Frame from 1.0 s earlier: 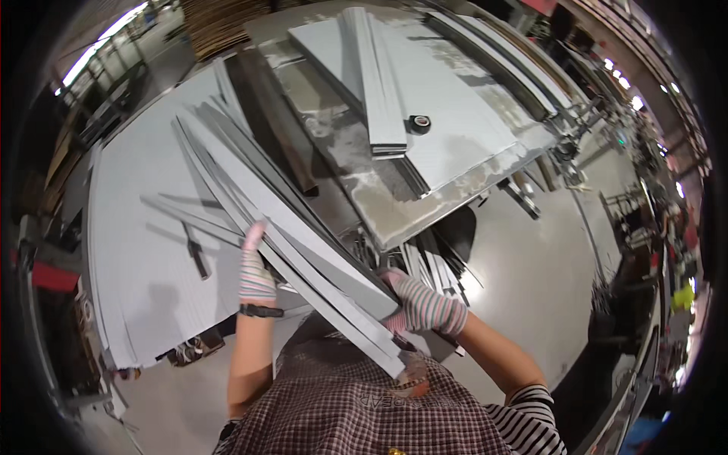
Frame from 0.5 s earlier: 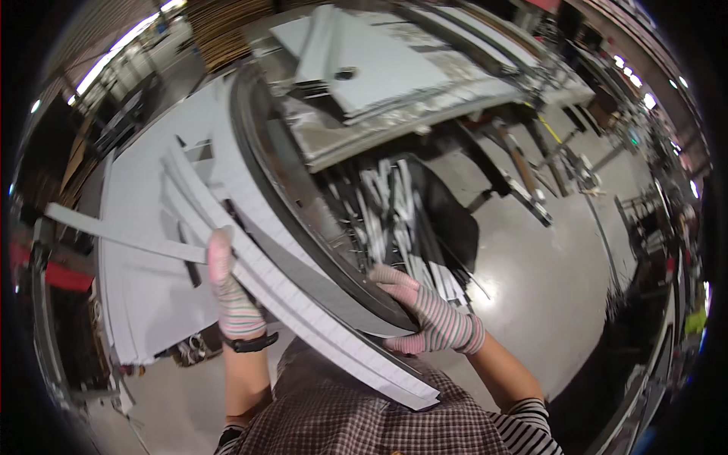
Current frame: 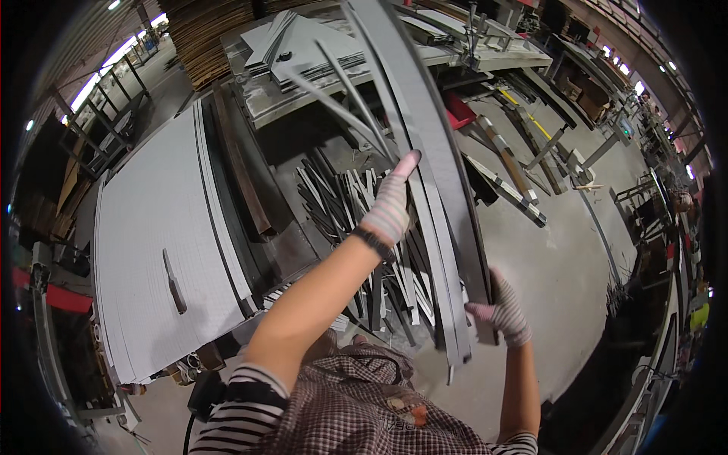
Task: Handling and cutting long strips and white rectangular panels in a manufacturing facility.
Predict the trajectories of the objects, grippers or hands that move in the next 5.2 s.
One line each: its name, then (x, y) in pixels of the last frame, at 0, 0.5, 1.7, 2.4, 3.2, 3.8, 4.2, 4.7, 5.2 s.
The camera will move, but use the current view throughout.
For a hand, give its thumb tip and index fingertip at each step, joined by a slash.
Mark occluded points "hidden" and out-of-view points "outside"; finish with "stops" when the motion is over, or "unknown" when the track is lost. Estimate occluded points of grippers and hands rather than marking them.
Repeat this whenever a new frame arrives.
bundle of long grey and white offcut strips: (427, 188) (366, 212) hidden hidden hidden hidden hidden hidden hidden
neat stack of white strips: (275, 36) (275, 36) (275, 36) (275, 36) (275, 36) (275, 36) (275, 36) (244, 90) (296, 101)
left hand: (413, 156)/(425, 167) (347, 303)/(348, 297) (227, 268)/(226, 250) (244, 290)/(240, 266) (245, 294)/(241, 269) (225, 286)/(213, 257) (315, 188)/(324, 190) (271, 171)/(298, 178) (346, 149)/(347, 164)
right hand: (466, 313)/(477, 269) (388, 344)/(386, 331) (256, 259)/(256, 236) (233, 224)/(239, 219) (212, 179)/(219, 169) (288, 261)/(288, 255) (385, 204)/(374, 211) (350, 185)/(339, 197) (302, 235)/(295, 248)

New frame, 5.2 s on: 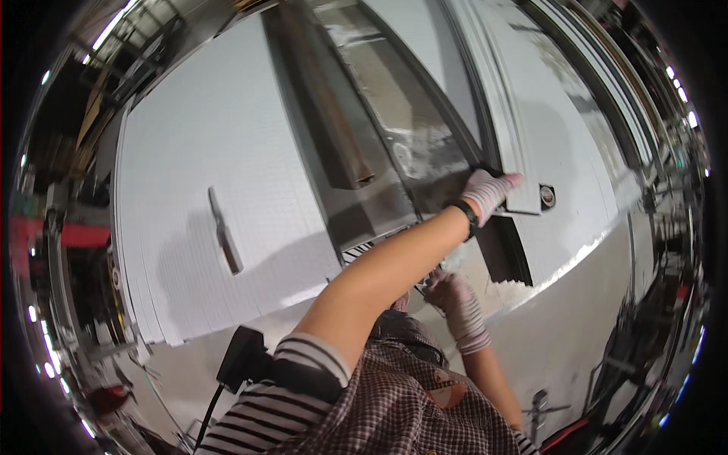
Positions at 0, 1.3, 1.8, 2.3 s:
neat stack of white strips: (498, 102) (240, 160) hidden hidden
long metal knife: (222, 231) (208, 299) (199, 429) (157, 363)
left hand: (521, 175)/(505, 180) (219, 309)/(224, 290) (222, 436)/(210, 429) (186, 454)/(183, 450)
right hand: (455, 271)/(435, 275) (245, 261)/(248, 254) (207, 430)/(204, 420) (165, 369)/(167, 362)

